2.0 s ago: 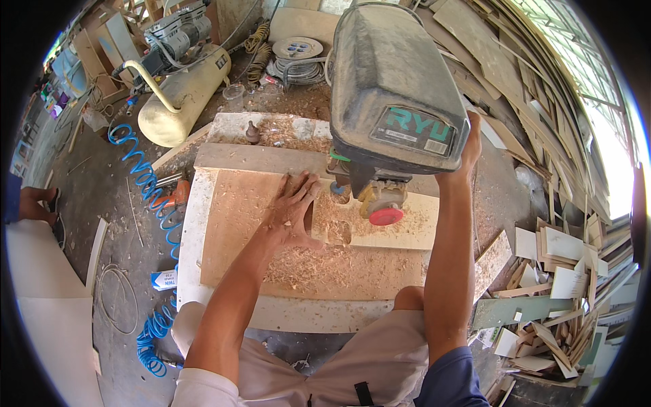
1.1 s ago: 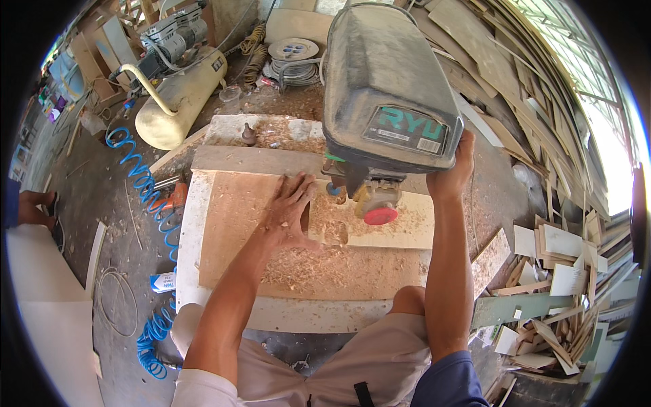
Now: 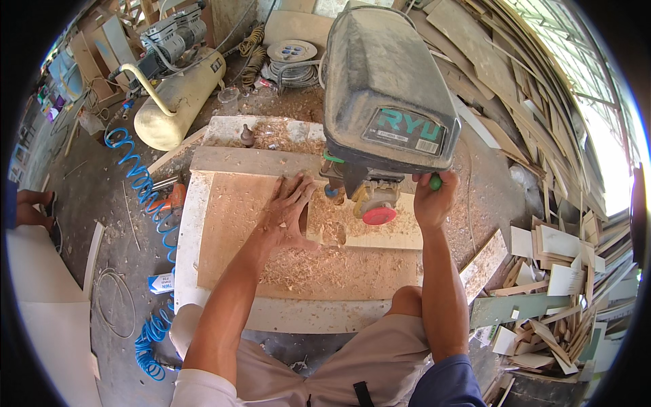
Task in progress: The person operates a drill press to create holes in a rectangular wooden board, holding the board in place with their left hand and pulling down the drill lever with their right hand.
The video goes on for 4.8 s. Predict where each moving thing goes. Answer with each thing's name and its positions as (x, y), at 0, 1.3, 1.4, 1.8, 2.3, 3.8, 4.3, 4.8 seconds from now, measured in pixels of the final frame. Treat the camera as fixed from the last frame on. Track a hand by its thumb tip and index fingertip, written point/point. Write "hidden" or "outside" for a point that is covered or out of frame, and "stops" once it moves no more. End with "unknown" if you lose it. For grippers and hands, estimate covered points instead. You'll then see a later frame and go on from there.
drill press feed lever with green knobs: (434, 182) (427, 189) (430, 186) (406, 198) (420, 194) (402, 200) (402, 200) (460, 125)
right hand: (447, 166)/(423, 174) (430, 175)/(420, 185) (428, 171)/(425, 175) (429, 88)/(432, 84) (423, 80)/(428, 77) (440, 102)/(438, 100) (444, 97)/(437, 96) (438, 106)/(444, 103)

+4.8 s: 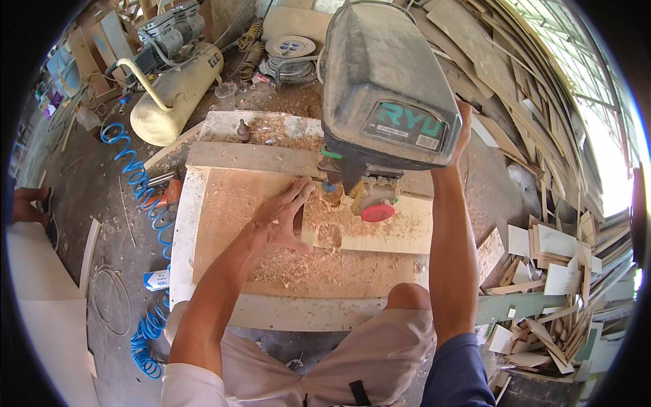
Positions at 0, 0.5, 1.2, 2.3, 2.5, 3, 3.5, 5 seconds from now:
drill press feed lever with green knobs: (459, 122) (457, 132) (456, 144) (454, 129) (449, 147) (442, 156) (443, 157) (438, 164)
right hand: (437, 103)/(443, 100) (428, 122)/(445, 114) (430, 129)/(445, 120) (428, 117)/(442, 108) (433, 133)/(438, 126) (438, 140)/(428, 137) (434, 142)/(433, 136) (447, 146)/(426, 150)

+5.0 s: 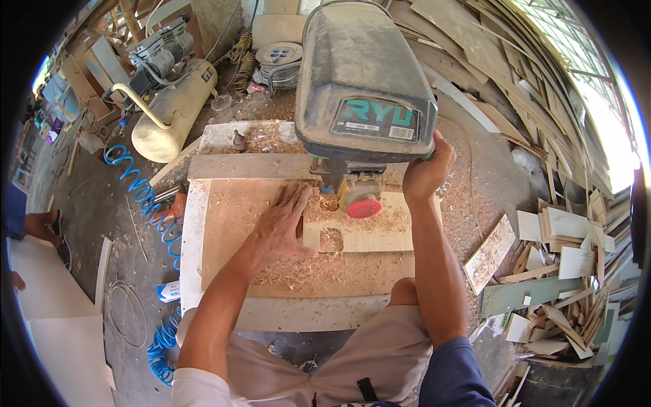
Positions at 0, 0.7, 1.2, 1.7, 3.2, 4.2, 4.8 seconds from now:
right hand: (437, 135)/(417, 141) (437, 129)/(418, 141) (432, 136)/(414, 146) (433, 135)/(413, 142) (434, 138)/(412, 148) (429, 135)/(425, 128) (431, 127)/(423, 124)

